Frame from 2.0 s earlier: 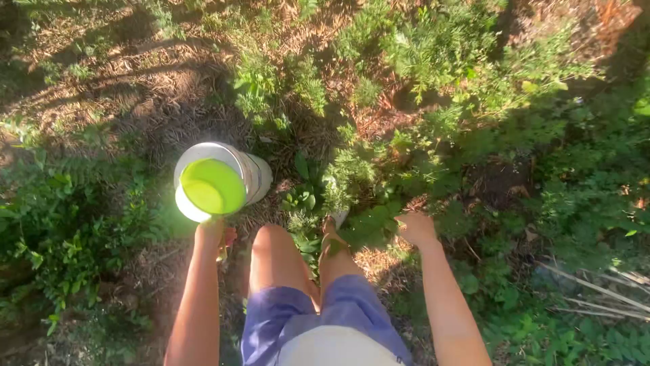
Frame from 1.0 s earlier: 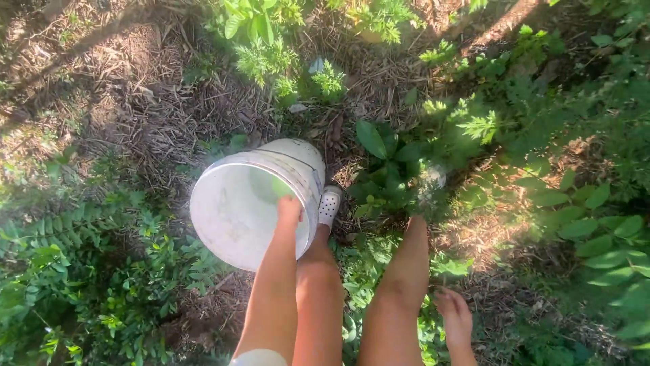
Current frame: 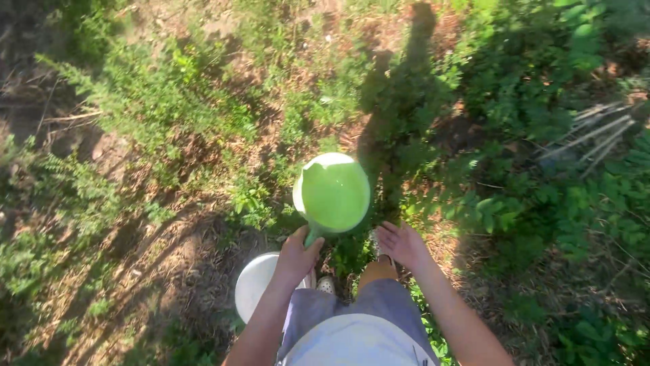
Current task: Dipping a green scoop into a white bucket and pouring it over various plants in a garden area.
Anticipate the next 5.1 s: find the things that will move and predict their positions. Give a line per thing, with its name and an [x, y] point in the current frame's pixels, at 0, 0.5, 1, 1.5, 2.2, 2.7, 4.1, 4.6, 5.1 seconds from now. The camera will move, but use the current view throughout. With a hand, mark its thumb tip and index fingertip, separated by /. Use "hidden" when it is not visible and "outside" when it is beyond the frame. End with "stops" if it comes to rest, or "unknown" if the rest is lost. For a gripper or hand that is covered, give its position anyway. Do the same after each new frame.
green plastic scoop with handle: [331, 195] [414, 147] [422, 100] [435, 97] [500, 115] [530, 147] outside outside outside
left hand: [322, 239]/[316, 235] [402, 187]/[398, 192] [423, 142]/[421, 146] [436, 137]/[432, 139] [469, 140]/[481, 155] [458, 157]/[473, 155] outside outside outside
right hand: [401, 221]/[383, 222] [424, 159]/[414, 156] [583, 80]/[575, 71] [517, 124]/[504, 124] [522, 135]/[522, 119] [549, 168]/[574, 154] outside outside outside

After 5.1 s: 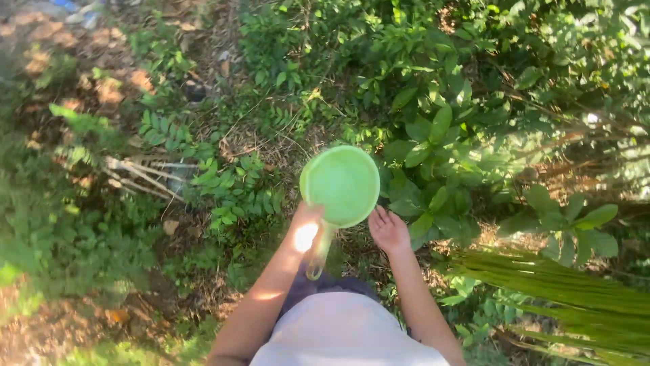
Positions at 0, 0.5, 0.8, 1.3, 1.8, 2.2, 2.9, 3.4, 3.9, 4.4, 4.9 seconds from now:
green plastic scoop with handle: [339, 190] [380, 147] [413, 103] [425, 54] [450, 73] [465, 75] [475, 75] [462, 80] [342, 75] [224, 58] [194, 59]
left hand: [325, 208]/[333, 201] [357, 152]/[349, 146] [392, 116]/[396, 119] [411, 69]/[413, 75] [433, 81]/[435, 92] [407, 62]/[423, 76] outside [371, 44]/[363, 49] [342, 86]/[344, 93] [215, 69]/[209, 68] [183, 74]/[173, 74]
right hand: [391, 213]/[380, 208] [398, 169]/[390, 161] [501, 106]/[502, 114] [578, 101]/[582, 98] [448, 92]/[438, 94] [470, 91]/[487, 92] [481, 93]/[475, 91] [475, 99]/[470, 96] [364, 92]/[359, 93] [272, 46]/[259, 62] [224, 61]/[213, 66]

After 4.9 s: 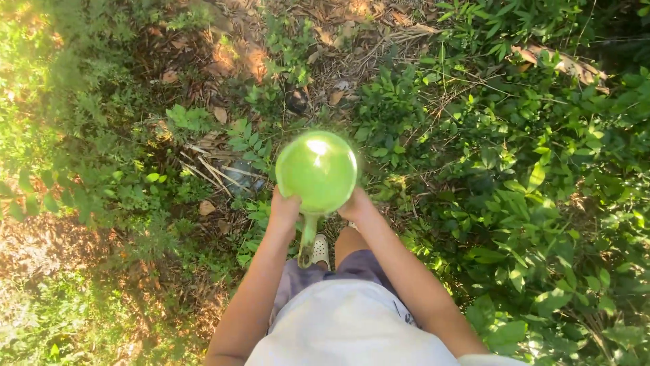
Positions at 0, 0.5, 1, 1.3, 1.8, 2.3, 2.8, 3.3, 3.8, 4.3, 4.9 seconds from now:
green plastic scoop with handle: [316, 176] [305, 136] [356, 129] [398, 126] [409, 132] [408, 133] [399, 138] [320, 133] [247, 161] [216, 181] [172, 207]
left hand: [297, 192]/[288, 176] [301, 162]/[299, 152] [347, 150]/[345, 144] [384, 149]/[382, 147] [345, 134]/[369, 134] [341, 107]/[332, 125] [228, 169]/[203, 175] [320, 151]/[324, 150] [242, 191]/[204, 188] [206, 213]/[167, 215] [182, 230]/[168, 224]
right hand: [342, 177]/[329, 173] [524, 77]/[510, 77] [485, 147]/[495, 141] [413, 147]/[395, 137] [426, 148]/[453, 123] [427, 155]/[428, 131] [416, 157]/[414, 138] [345, 145]/[345, 127] [293, 131]/[280, 149] [247, 175]/[243, 185] [223, 106]/[222, 54]

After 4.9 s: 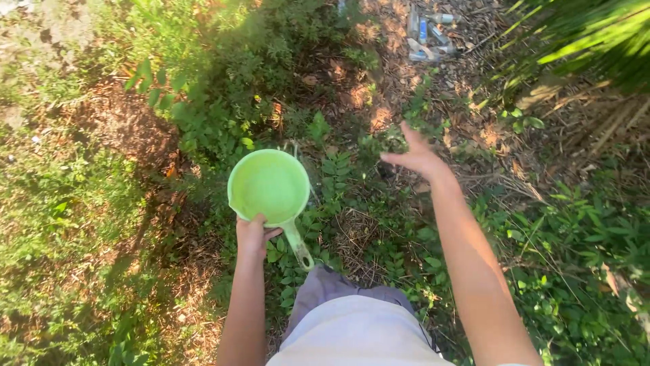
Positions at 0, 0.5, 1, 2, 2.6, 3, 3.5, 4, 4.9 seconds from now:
green plastic scoop with handle: [269, 191] [353, 192] [443, 214] outside outside [558, 324] [539, 267] [524, 254] [533, 258]
left hand: [264, 215]/[254, 201] [336, 206]/[329, 190] [393, 199]/[401, 213] outside/[622, 299] [580, 299]/[549, 286] [548, 316]/[537, 301] [506, 261]/[515, 218] [500, 265]/[488, 225] [507, 269]/[497, 223]
right hand: [380, 157]/[405, 119] [368, 231]/[361, 223] [443, 244]/[441, 240] outside outside [552, 353]/[549, 346] [542, 294]/[509, 277] [561, 274]/[555, 279] outside/[566, 337]

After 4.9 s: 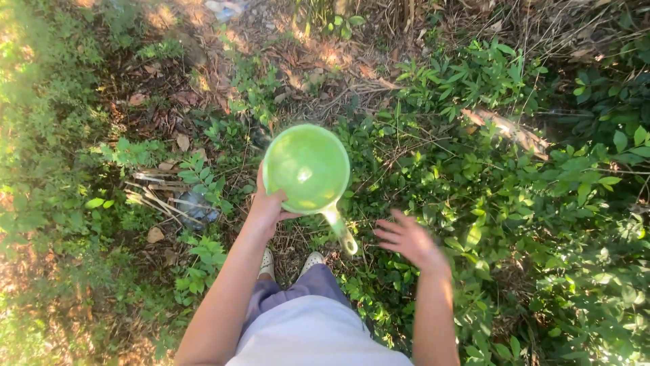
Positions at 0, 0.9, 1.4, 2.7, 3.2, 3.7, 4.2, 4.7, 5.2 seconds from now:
green plastic scoop with handle: [307, 172] [290, 179] [245, 166] [129, 198] [128, 197] [70, 219] [75, 228] [173, 191] [172, 193]
left hand: [286, 196]/[264, 160] [245, 186]/[266, 175] [208, 182]/[214, 180] [151, 224]/[168, 216] [131, 231]/[140, 231] [93, 246]/[105, 241] [97, 252]/[109, 250] [124, 225]/[167, 226] [157, 202]/[171, 187]
right hand: [410, 217]/[391, 209] [310, 231]/[314, 226] [266, 219]/[267, 221] [154, 251]/[152, 242] [214, 200]/[207, 209] [130, 188]/[134, 190] [125, 213]/[134, 158] [190, 208]/[197, 193] [192, 203]/[206, 165]

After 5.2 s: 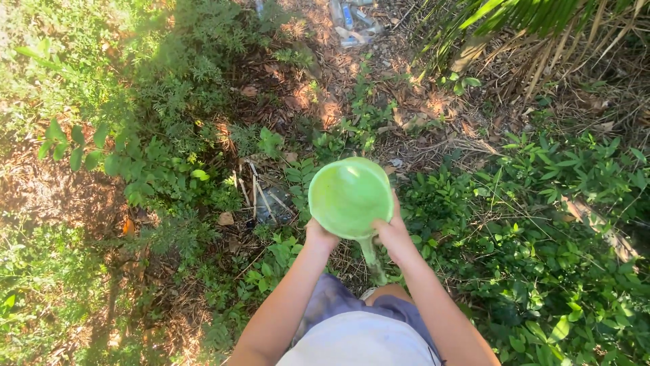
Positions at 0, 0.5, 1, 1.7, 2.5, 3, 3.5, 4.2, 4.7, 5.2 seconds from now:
green plastic scoop with handle: [351, 201] [391, 195] [365, 198] [342, 184] [401, 198] [411, 204] [485, 243] [479, 221] [435, 192] [405, 195]
left hand: [320, 203]/[333, 193] [279, 170]/[268, 157] [349, 234]/[357, 239] [340, 215]/[344, 221] [392, 228]/[390, 237] [407, 233]/[405, 242] [473, 266]/[470, 275] [406, 223]/[421, 225] [361, 178]/[369, 176] [249, 185]/[220, 185]
right hand: [373, 218]/[392, 186] [401, 223]/[399, 208] [376, 225]/[368, 215] [388, 200]/[369, 201] [440, 214]/[443, 213] [596, 274]/[598, 269] [539, 285]/[505, 264] [499, 248]/[534, 218] [451, 219]/[456, 198] [412, 219]/[412, 206]

